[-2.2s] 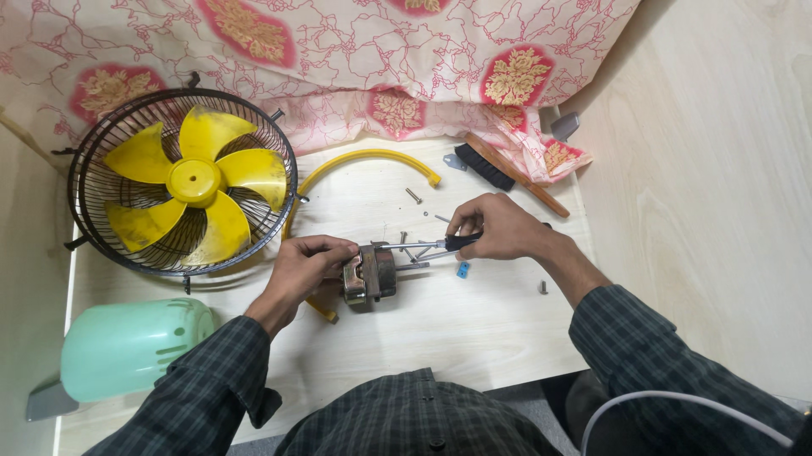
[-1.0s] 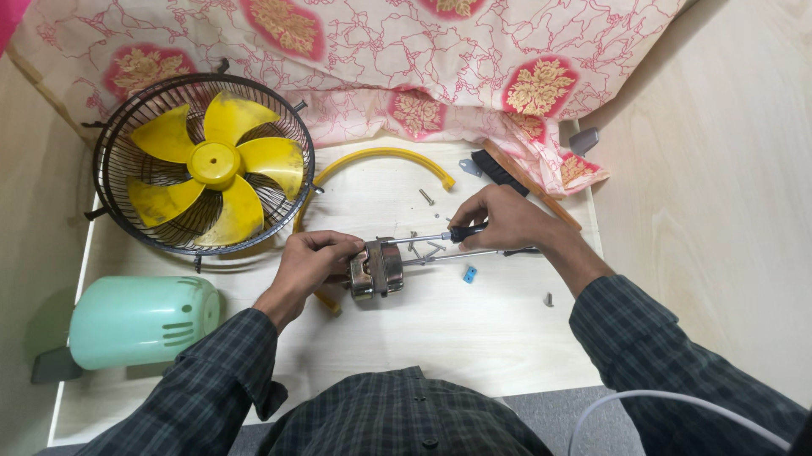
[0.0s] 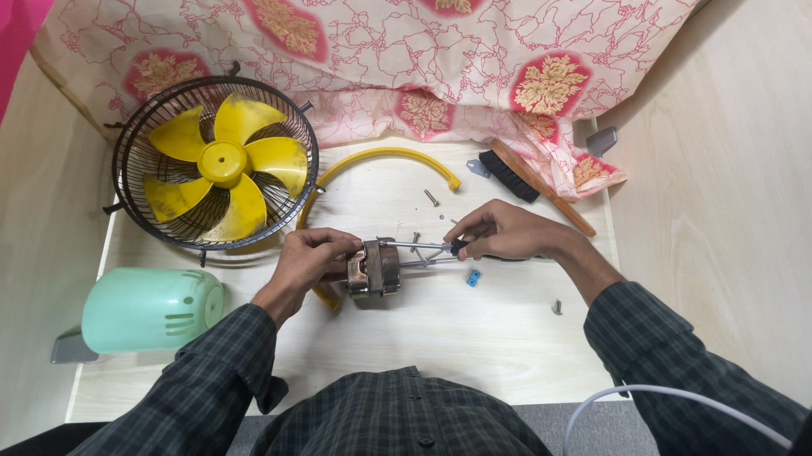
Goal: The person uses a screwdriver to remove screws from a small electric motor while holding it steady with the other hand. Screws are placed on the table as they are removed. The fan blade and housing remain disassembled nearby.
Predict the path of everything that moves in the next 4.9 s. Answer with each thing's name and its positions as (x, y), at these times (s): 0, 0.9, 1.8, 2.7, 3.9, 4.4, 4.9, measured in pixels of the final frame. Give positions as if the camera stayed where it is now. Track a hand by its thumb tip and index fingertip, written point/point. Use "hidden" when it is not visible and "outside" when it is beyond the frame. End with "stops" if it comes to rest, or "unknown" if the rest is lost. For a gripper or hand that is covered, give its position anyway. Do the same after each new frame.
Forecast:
black-handled Phillips screwdriver: (453, 247) (422, 232) (400, 236) (401, 235) (408, 230) (453, 234) (448, 240)
left hand: (352, 245)/(358, 245) (351, 242)/(359, 245) (350, 248)/(357, 241) (351, 248)/(360, 241) (353, 242)/(361, 247) (381, 276)/(374, 240) (382, 270)/(374, 241)
right hand: (461, 258)/(448, 243) (397, 248)/(398, 234) (377, 253)/(383, 250) (378, 251)/(381, 249) (405, 249)/(399, 232) (463, 249)/(451, 230) (461, 253)/(442, 232)

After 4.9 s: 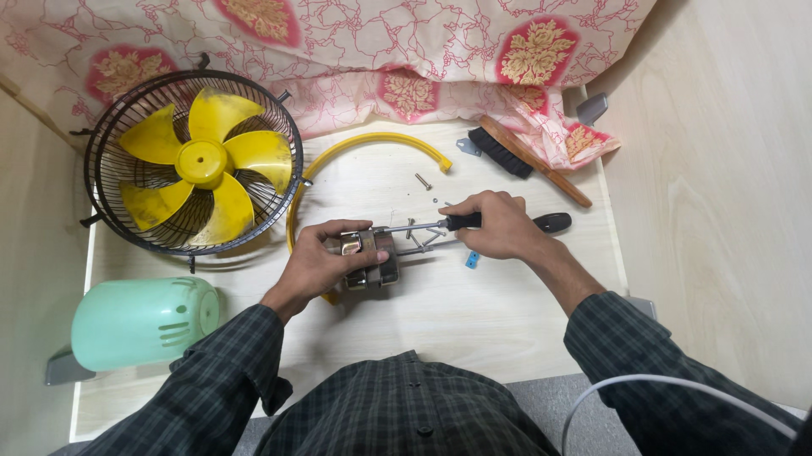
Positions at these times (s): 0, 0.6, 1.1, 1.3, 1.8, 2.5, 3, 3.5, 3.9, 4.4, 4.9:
black-handled Phillips screwdriver: (448, 223) (449, 224) (449, 223) (449, 224) (448, 224) (460, 225) (401, 220) stops
left hand: (382, 260)/(372, 230) (382, 261)/(369, 227) (350, 238)/(354, 233) (349, 237)/(355, 233) (350, 238)/(356, 236) (350, 235)/(359, 234) (348, 236)/(356, 236) (344, 243)/(355, 237) (345, 238)/(352, 227) (350, 232)/(353, 242) (350, 227)/(353, 241)
right hand: (462, 235)/(441, 215) (465, 237)/(443, 217) (464, 237)/(444, 216) (465, 237)/(444, 216) (473, 233)/(448, 214) (442, 247)/(444, 246) (373, 236)/(383, 234) (373, 237)/(378, 238) stops

